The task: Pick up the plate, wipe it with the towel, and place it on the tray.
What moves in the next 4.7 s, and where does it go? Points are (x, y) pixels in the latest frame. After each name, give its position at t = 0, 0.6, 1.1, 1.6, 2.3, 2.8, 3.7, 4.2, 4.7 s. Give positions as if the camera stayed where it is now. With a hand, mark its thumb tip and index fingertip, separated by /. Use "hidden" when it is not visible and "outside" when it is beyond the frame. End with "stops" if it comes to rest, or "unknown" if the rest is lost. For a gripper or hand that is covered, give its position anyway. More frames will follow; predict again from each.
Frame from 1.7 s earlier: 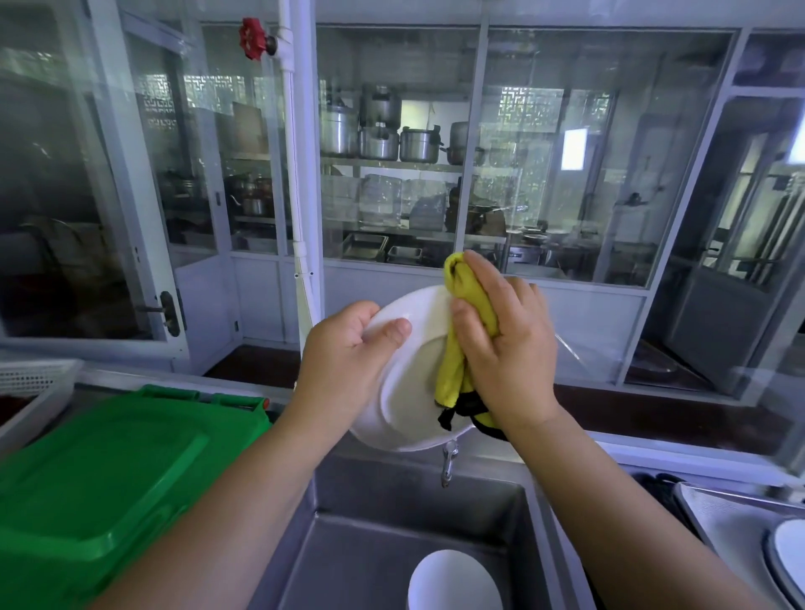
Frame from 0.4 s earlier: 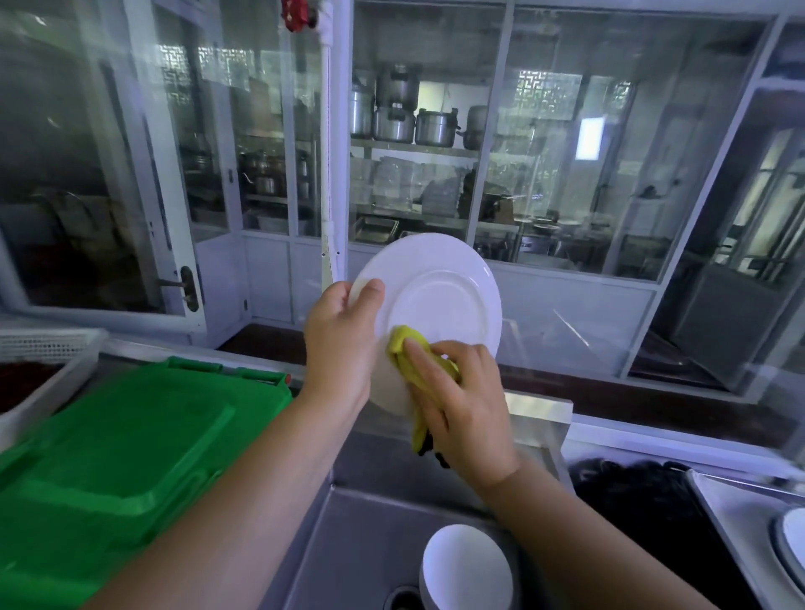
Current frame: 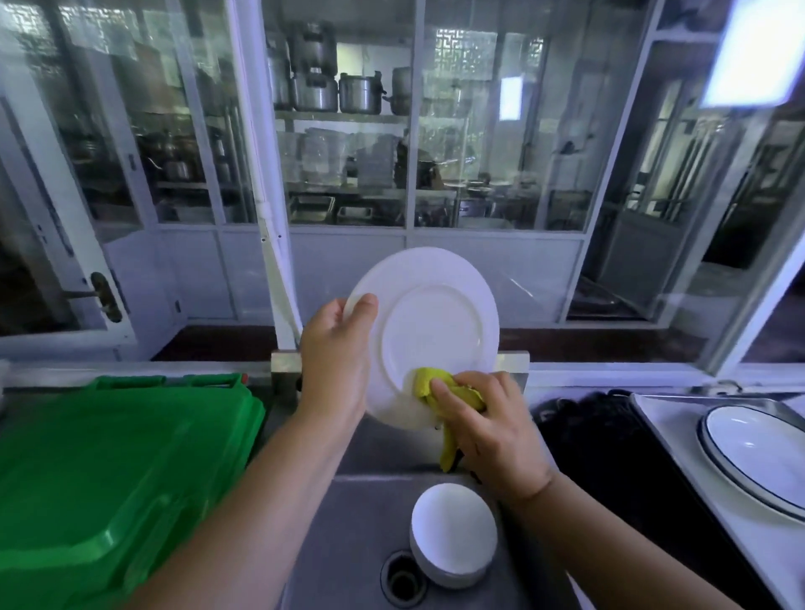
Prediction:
yellow towel with black trim: (449, 402) (717, 407) outside outside outside outside outside outside (645, 477)
white plate: (421, 337) (623, 416) outside outside outside outside outside stops
left hand: (373, 292)/(365, 327) (625, 360)/(593, 380) outside outside outside outside outside (777, 581)/(767, 590) (517, 524)/(520, 527)
right hand: (450, 399)/(438, 372) (737, 385)/(746, 348) outside outside outside outside outside outside (649, 487)/(638, 450)

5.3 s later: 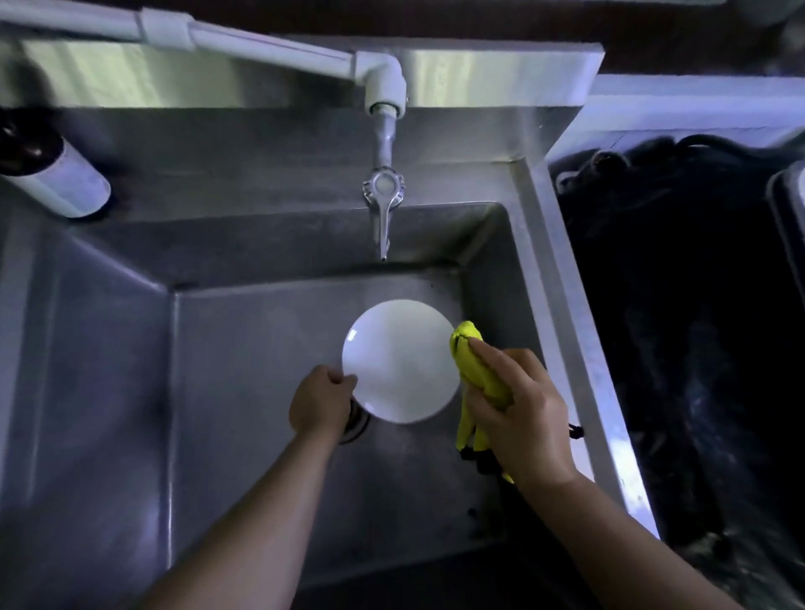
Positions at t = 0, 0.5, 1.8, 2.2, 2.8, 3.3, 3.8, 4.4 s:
yellow towel with black trim: (475, 387) (474, 391) (610, 474) hidden hidden hidden hidden hidden
white plate: (401, 361) (403, 358) (154, 522) hidden hidden hidden hidden hidden

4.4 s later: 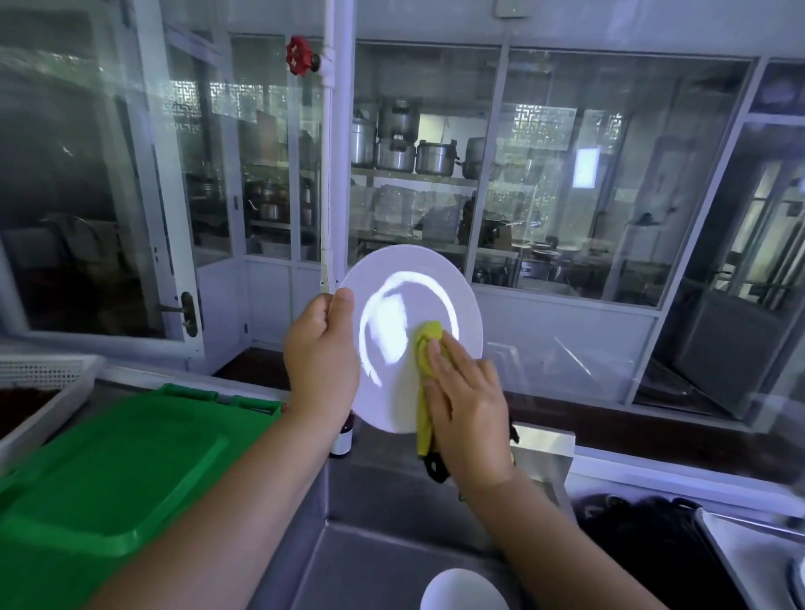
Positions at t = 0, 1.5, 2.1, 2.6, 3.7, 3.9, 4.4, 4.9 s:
yellow towel with black trim: (428, 390) (430, 314) (502, 360) (477, 309) (497, 333) (507, 377) (515, 364) (509, 363)
white plate: (409, 338) (436, 394) (449, 398) (464, 400) (460, 392) (466, 361) (459, 387) (448, 377)
left hand: (340, 288)/(340, 335) (385, 335)/(373, 382) (404, 346)/(392, 370) (430, 318)/(402, 361) (447, 317)/(413, 356) (415, 307)/(404, 352) (414, 314)/(389, 364) (378, 320)/(378, 371)
right hand: (433, 370)/(429, 338) (430, 317)/(433, 279) (490, 323)/(496, 290) (473, 311)/(467, 276) (491, 313)/(495, 271) (533, 322)/(549, 289) (514, 320)/(527, 282) (500, 365)/(517, 329)

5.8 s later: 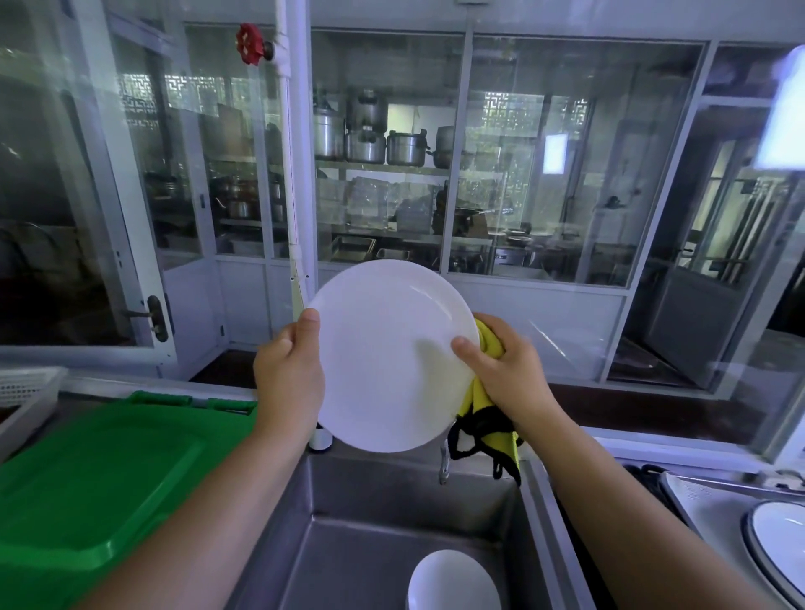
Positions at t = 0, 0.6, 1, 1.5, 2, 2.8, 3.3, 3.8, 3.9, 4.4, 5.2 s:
yellow towel with black trim: (485, 405) (440, 378) (391, 392) (415, 342) (420, 331) (408, 323) (408, 326) (472, 370) (472, 369) (432, 339) (470, 365)
white plate: (392, 356) (388, 354) (391, 341) (393, 352) (391, 356) (402, 386) (395, 383) (407, 351) (406, 358) (398, 375) (404, 359)
left hand: (304, 305)/(321, 341) (394, 320)/(391, 333) (362, 324)/(366, 357) (362, 321)/(361, 345) (348, 316)/(353, 330) (384, 342)/(366, 370) (388, 344)/(367, 371) (363, 348)/(376, 353) (370, 331)/(368, 347) (411, 319)/(374, 355) (385, 308)/(363, 330)
right hand: (458, 336)/(463, 314) (433, 359)/(432, 323) (381, 404)/(385, 362) (403, 338)/(407, 297) (423, 334)/(411, 302) (408, 307)/(403, 275) (409, 309)/(401, 274) (481, 305)/(488, 284) (469, 305)/(480, 280) (428, 298)/(419, 262) (485, 296)/(478, 278)

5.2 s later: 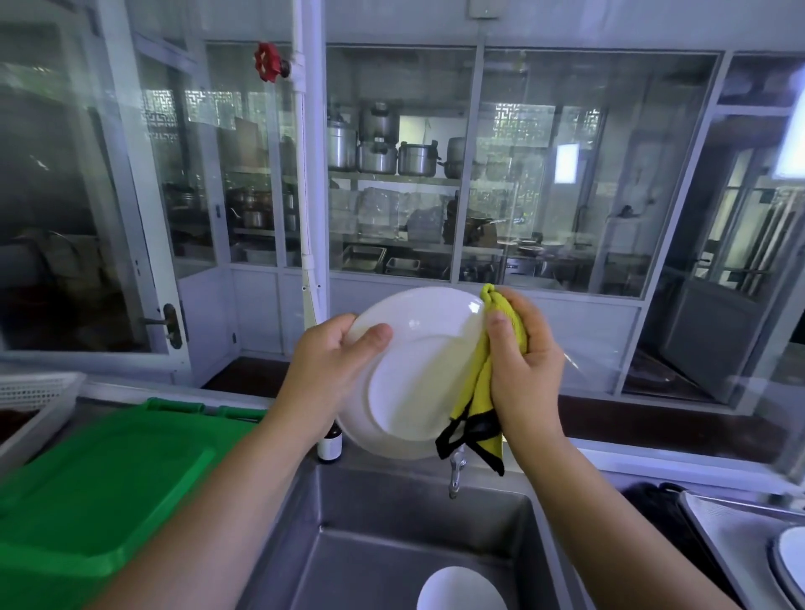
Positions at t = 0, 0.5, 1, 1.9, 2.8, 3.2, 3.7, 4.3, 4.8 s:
yellow towel with black trim: (482, 380) (489, 365) (494, 397) (528, 384) (480, 350) (404, 412) (442, 424) (436, 386) (679, 535)
white plate: (415, 372) (426, 336) (434, 395) (497, 364) (462, 379) (399, 358) (379, 354) (415, 446) (637, 489)
left hand: (397, 322)/(374, 342) (381, 313)/(368, 342) (422, 343)/(406, 365) (433, 327)/(440, 347) (396, 333)/(408, 349) (342, 324)/(353, 328) (323, 320)/(338, 331) (416, 394)/(407, 423) (567, 447)/(555, 476)
right hand: (497, 310)/(490, 292) (523, 304)/(509, 284) (499, 332)/(493, 318) (537, 355)/(553, 329) (489, 348)/(482, 321) (407, 410)/(403, 380) (446, 415)/(444, 401) (447, 379)/(438, 348) (703, 487)/(701, 449)

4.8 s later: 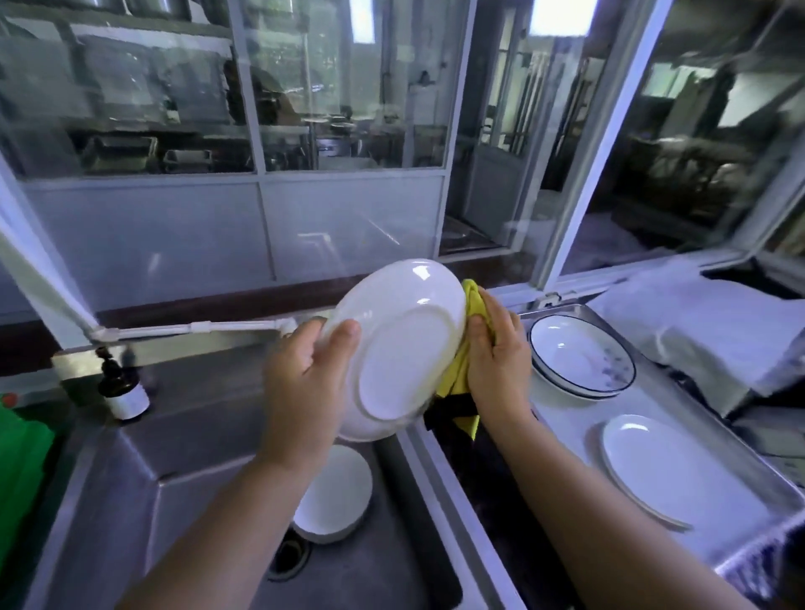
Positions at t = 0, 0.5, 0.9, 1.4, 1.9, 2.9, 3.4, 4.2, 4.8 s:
yellow towel with black trim: (462, 362) (728, 447) outside outside outside (489, 391) (350, 444) (352, 449) (314, 442)
white plate: (392, 350) (731, 369) (761, 399) (734, 418) (718, 438) (629, 412) hidden hidden hidden
white plate: (332, 489) (332, 489) (332, 489) (332, 489) (332, 489) (332, 489) (329, 492) (334, 491) (212, 472)
left hand: (346, 322)/(342, 355) (649, 368)/(612, 378) (718, 433)/(694, 435) (683, 463)/(691, 461) (686, 498)/(685, 487) (381, 463)/(378, 457) (288, 498)/(283, 506) (289, 484)/(294, 487) (147, 482)/(153, 503)
right hand: (476, 317)/(473, 285) (729, 401)/(723, 386) outside outside outside (481, 369)/(476, 348) (345, 425)/(340, 411) (348, 427)/(344, 412) (303, 405)/(299, 390)

